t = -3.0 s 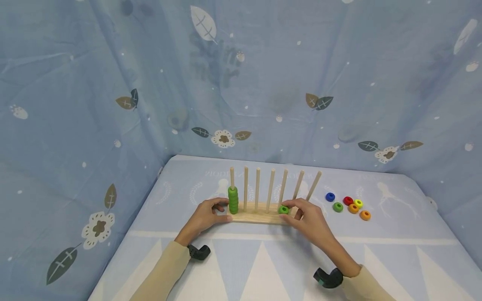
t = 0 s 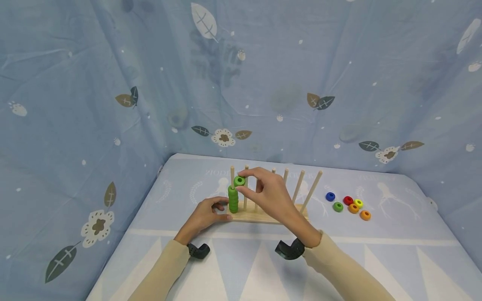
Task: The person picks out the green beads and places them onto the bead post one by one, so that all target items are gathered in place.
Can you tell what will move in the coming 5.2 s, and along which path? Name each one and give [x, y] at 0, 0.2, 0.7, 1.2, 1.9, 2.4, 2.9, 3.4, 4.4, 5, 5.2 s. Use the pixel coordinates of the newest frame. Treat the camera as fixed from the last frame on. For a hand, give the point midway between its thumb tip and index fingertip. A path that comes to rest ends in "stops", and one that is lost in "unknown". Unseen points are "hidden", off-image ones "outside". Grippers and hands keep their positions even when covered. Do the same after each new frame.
green bead: [240, 181] [237, 177] [235, 169] [231, 165] [232, 172] [233, 185] stops
right hand: [235, 183] [232, 179] [230, 170] [226, 166] [227, 167] [233, 172] [240, 180] [250, 188] [281, 206] [303, 208] [309, 208]

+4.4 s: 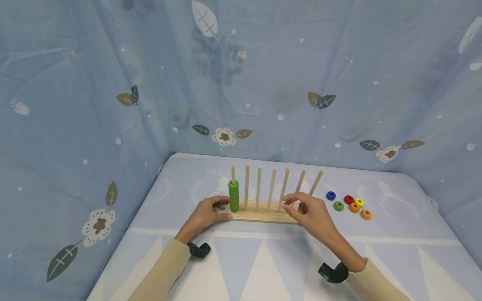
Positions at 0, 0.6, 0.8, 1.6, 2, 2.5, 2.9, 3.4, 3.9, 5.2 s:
green bead: [339, 206] [339, 206] [339, 206] [339, 206] [338, 205] [338, 206] [337, 206] [338, 207] [337, 203] [325, 209]
right hand: [281, 205] [303, 208] [310, 208] [332, 206] [335, 206] [336, 206] [335, 206] [336, 207] [335, 205] [322, 210]

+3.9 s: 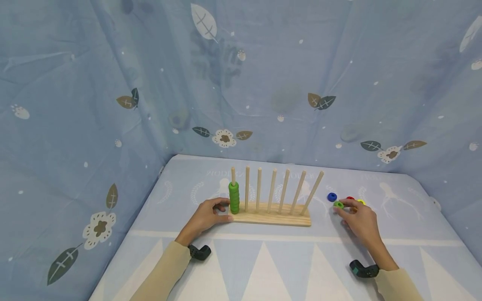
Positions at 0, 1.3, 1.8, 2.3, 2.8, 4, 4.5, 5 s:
green bead: [338, 205] [325, 210] [316, 213] [310, 215] [305, 215] [287, 209] [276, 205] [264, 198]
right hand: [336, 206] [323, 211] [314, 214] [308, 216] [302, 216] [284, 211] [274, 207] [261, 199]

